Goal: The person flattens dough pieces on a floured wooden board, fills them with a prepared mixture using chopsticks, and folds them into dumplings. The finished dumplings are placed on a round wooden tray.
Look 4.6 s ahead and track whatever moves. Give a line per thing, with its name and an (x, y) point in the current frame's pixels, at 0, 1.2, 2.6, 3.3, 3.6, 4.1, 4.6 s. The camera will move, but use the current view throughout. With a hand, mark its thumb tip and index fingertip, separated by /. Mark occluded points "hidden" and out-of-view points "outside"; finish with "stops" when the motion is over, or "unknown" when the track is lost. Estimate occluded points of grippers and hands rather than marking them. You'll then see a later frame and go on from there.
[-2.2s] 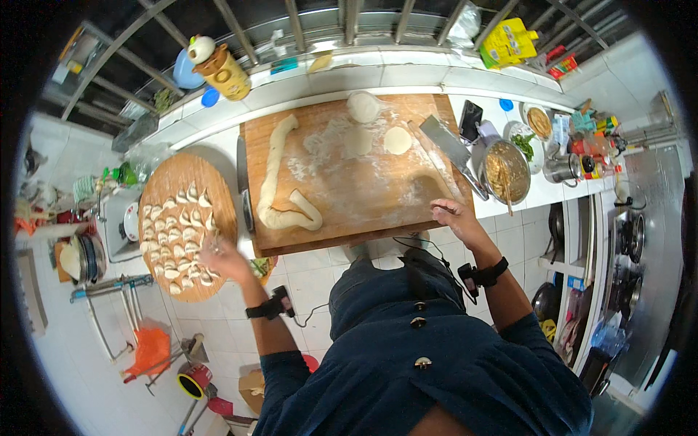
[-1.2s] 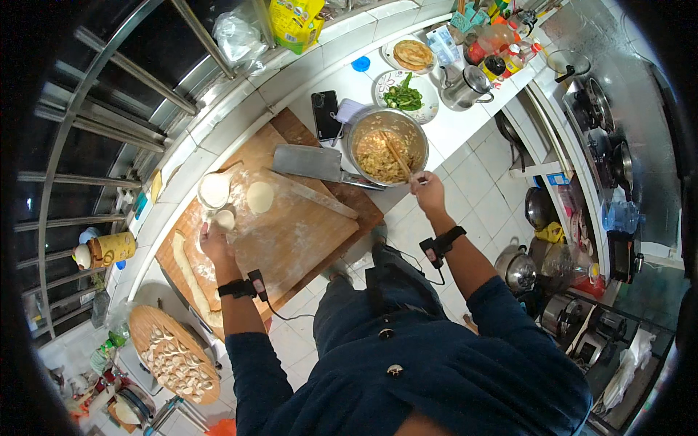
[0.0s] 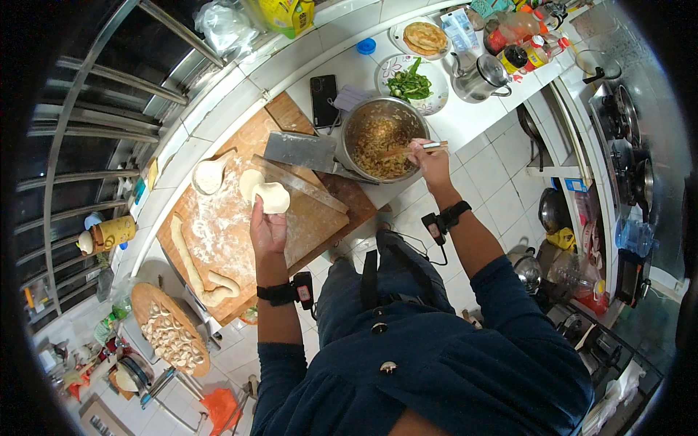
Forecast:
round dough wrapper / dumpling: (272, 197) (367, 144) (294, 225) (239, 273) (211, 281) (196, 289) (199, 297)
pair of wooden chopsticks: (412, 149) (426, 160) hidden (391, 162) stops
left hand: (255, 198)/(262, 184) (345, 143)/(361, 134) (317, 224)/(319, 193) (269, 263)/(248, 216) (233, 265)/(216, 231) (217, 268)/(204, 245) (204, 274)/(204, 243)
right hand: (415, 143)/(413, 142) (437, 170)/(435, 168) (322, 212)/(319, 202) (263, 246)/(254, 239) (235, 254)/(228, 247) (223, 267)/(215, 255) (207, 282)/(210, 265)

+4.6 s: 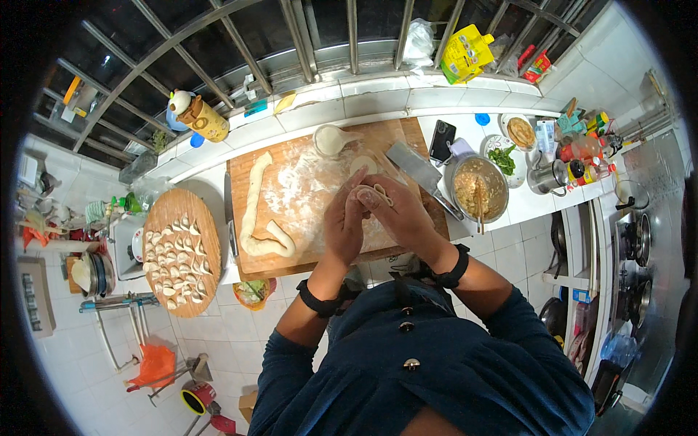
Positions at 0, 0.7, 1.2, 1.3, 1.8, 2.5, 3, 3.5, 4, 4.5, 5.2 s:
round dough wrapper / dumpling: (371, 195) (327, 198) (300, 200) (296, 204) (286, 225) (274, 233) (263, 225) (206, 233) stops
left hand: (355, 191)/(361, 170) (359, 204)/(369, 189) (306, 202)/(301, 178) (302, 207)/(303, 184) (302, 223)/(296, 194) (293, 235)/(276, 200) (274, 230)/(266, 210) (212, 231)/(208, 227) (208, 228)/(203, 222) (333, 186)/(328, 187) (343, 168)/(342, 165)
right hand: (363, 195)/(357, 189) (361, 194)/(339, 188) (312, 207)/(306, 194) (311, 211)/(307, 198) (304, 211)/(299, 207) (284, 232)/(274, 226) (272, 240)/(261, 215) (346, 249)/(341, 234) (363, 246)/(359, 232) (408, 252)/(408, 239) (474, 229)/(480, 226)

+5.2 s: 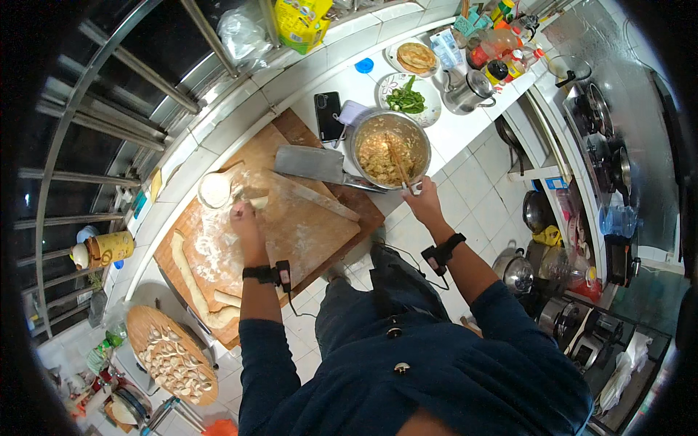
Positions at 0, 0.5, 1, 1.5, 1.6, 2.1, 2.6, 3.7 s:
round dough wrapper: (255, 198) (255, 225) (326, 209) (357, 187) (359, 186) (384, 152) (381, 159) (389, 169)
pair of wooden chopsticks: (399, 166) (410, 143) (428, 162) (432, 170) (436, 167) (439, 162) (442, 160) (437, 158)
left hand: (246, 202)/(244, 199) (247, 236)/(245, 219) (310, 219)/(310, 204) (339, 193)/(345, 184) (342, 188)/(348, 180) (358, 153)/(370, 144) (358, 157)/(371, 149) (365, 164)/(380, 162)
right hand: (407, 190)/(413, 183) (413, 145)/(415, 144) (428, 156)/(426, 156) (437, 163)/(433, 164) (440, 161)/(437, 161) (446, 169)/(443, 166) (452, 167)/(451, 162) (443, 165)/(440, 159)

